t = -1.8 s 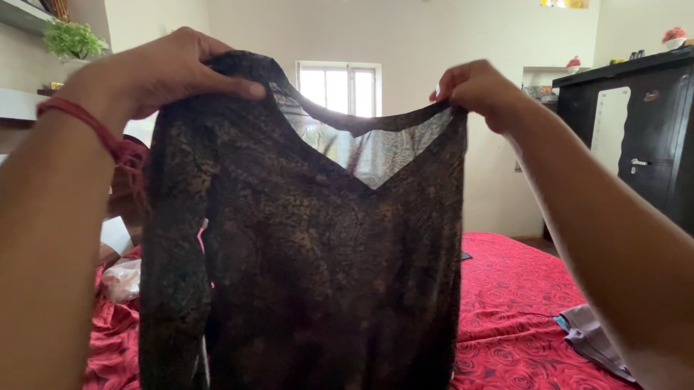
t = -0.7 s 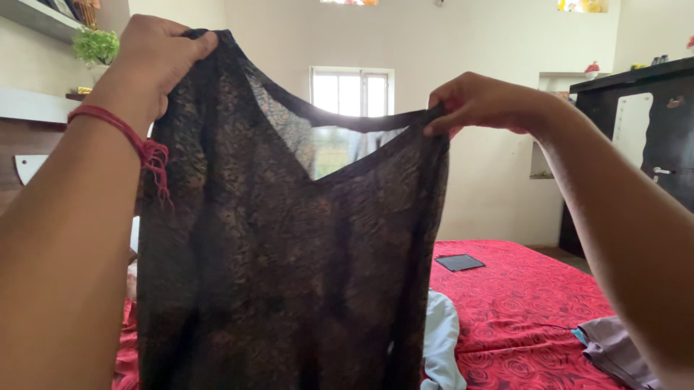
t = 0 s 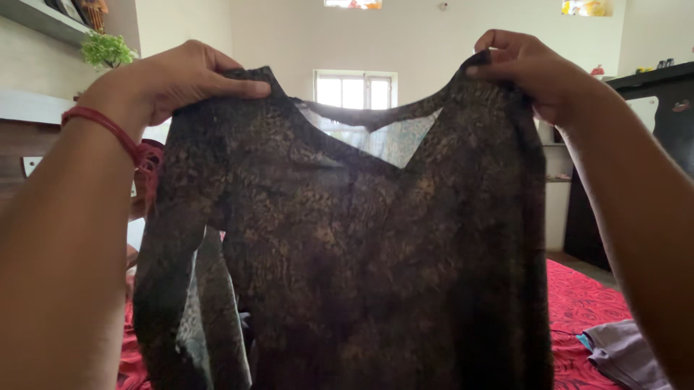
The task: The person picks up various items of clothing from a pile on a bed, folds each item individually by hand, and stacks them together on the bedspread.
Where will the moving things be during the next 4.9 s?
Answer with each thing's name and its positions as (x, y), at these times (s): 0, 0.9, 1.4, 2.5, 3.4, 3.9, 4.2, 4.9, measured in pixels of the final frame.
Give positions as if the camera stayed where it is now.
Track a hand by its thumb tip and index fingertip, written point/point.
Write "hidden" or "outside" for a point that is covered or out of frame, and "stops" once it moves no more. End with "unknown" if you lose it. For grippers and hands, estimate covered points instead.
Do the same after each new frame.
dark patterned long-sleeve top: (358, 249) (356, 265) (359, 273) (360, 276) (369, 283) (350, 274) (362, 256) (431, 258)
left hand: (265, 95)/(264, 94) (332, 94)/(330, 109) (364, 101)/(361, 121) (358, 125)/(359, 136) (374, 144)/(373, 146) (370, 121)/(385, 122) (387, 137)/(379, 100) (395, 140)/(390, 107)
right hand: (473, 72)/(477, 56) (402, 94)/(392, 89) (376, 115)/(380, 121) (382, 119)/(366, 113) (387, 128)/(380, 110) (379, 130)/(372, 114) (400, 99)/(397, 96) (435, 72)/(431, 77)

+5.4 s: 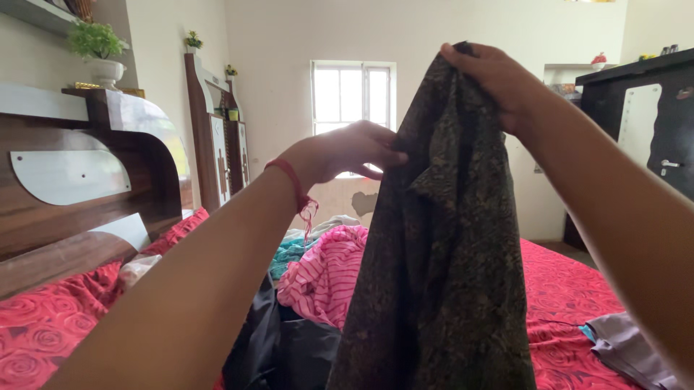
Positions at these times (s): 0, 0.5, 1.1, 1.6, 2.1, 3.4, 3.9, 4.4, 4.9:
dark patterned long-sleeve top: (442, 244) (443, 228) (454, 228) (462, 199) (411, 206) (424, 197) (488, 186) (532, 180) (519, 183)
left hand: (399, 158)/(403, 152) (405, 144)/(419, 154) (399, 166)/(393, 154) (332, 77)/(339, 90) (298, 85)/(301, 81) (335, 69)/(324, 73) (290, 121)/(288, 107) (257, 135)/(250, 131) (170, 95)/(179, 98)
right hand: (446, 50)/(444, 68) (446, 31)/(439, 52) (438, 60)/(443, 71) (471, 59)/(473, 59) (454, 99)/(428, 75) (420, 92)/(416, 97) outside (560, 17)/(567, 19) (501, 85)/(507, 83)

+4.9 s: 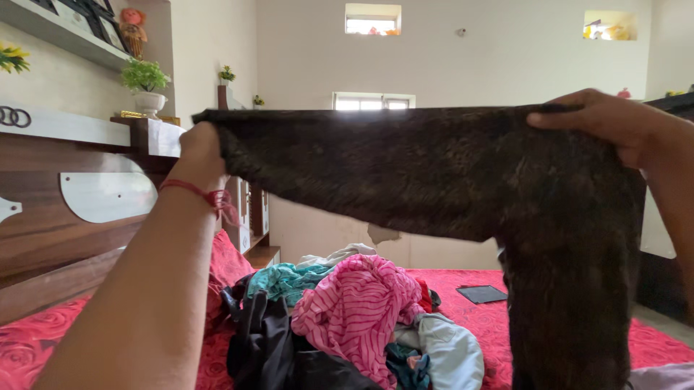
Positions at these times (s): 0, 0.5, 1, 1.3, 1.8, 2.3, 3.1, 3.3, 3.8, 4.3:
dark patterned long-sleeve top: (553, 217) (490, 225) (485, 250) (488, 260) (484, 264) (486, 242) (461, 257) (449, 259) (477, 254) (467, 255)
left hand: (221, 125)/(227, 127) (196, 166)/(199, 172) (312, 205)/(314, 188) (440, 160)/(443, 147) (420, 167)/(408, 168) (432, 170)/(423, 154) (443, 215)/(440, 201) (424, 209)/(420, 202) (467, 267)/(458, 259) (462, 189)/(459, 172)
right hand: (534, 123)/(539, 119) (516, 141)/(471, 99) (469, 144)/(446, 145) (468, 151)/(447, 153) (464, 172)/(448, 175) (473, 119)/(454, 116) (483, 91)/(472, 88) (490, 87)/(477, 85) (509, 82)/(495, 78) (515, 79)/(505, 73)

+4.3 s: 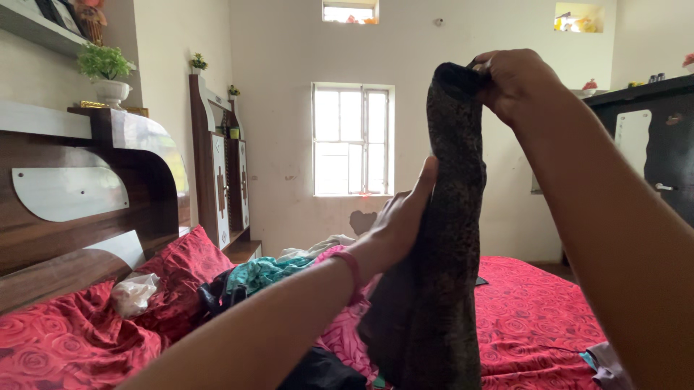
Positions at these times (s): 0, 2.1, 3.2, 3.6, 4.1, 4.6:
dark patterned long-sleeve top: (439, 249) (441, 219) (411, 225) (381, 231) (394, 222) (385, 218)
left hand: (431, 180)/(429, 163) (430, 240)/(403, 220) (394, 84)/(369, 84) (397, 77)/(398, 95) (370, 35)/(378, 52) (333, 70)/(335, 91)

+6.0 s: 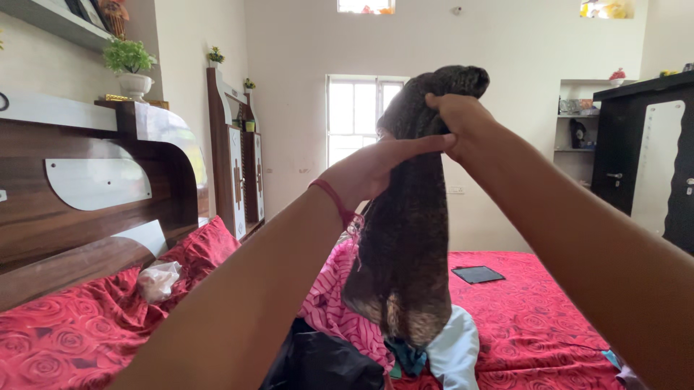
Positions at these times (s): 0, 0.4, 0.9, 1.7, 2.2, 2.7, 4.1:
dark patterned long-sleeve top: (407, 206) (411, 195) (389, 154) (350, 148) (340, 148) (355, 159) (685, 335)
left hand: (442, 145)/(444, 137) (438, 178)/(356, 153) (373, 138)/(334, 149) (351, 132)/(342, 123) (348, 144)/(338, 130) (370, 161)/(367, 139) (650, 296)/(668, 307)
right hand: (431, 94)/(424, 101) (416, 81)/(395, 97) (396, 117)/(375, 121) (355, 115)/(354, 115) (394, 135)/(337, 179) (387, 174)/(373, 178) outside

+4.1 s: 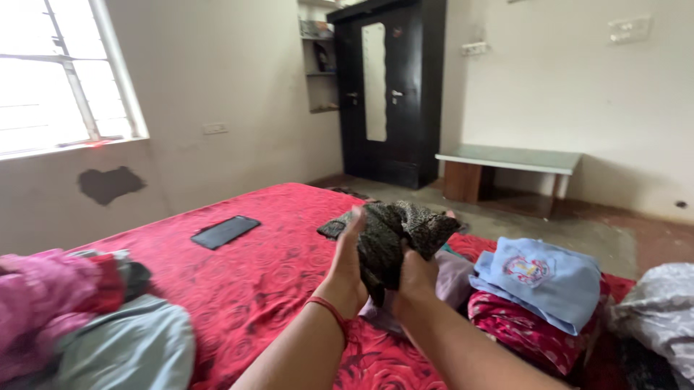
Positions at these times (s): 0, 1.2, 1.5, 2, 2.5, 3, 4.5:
dark patterned long-sleeve top: (393, 236) (421, 259) (421, 259) (421, 259) (421, 259) (421, 259) hidden
left hand: (356, 213)/(375, 216) (332, 339)/(322, 302) outside/(107, 363) outside outside outside outside
right hand: (401, 238)/(397, 230) (349, 305)/(344, 315) (184, 344)/(194, 349) outside outside/(135, 383) outside outside

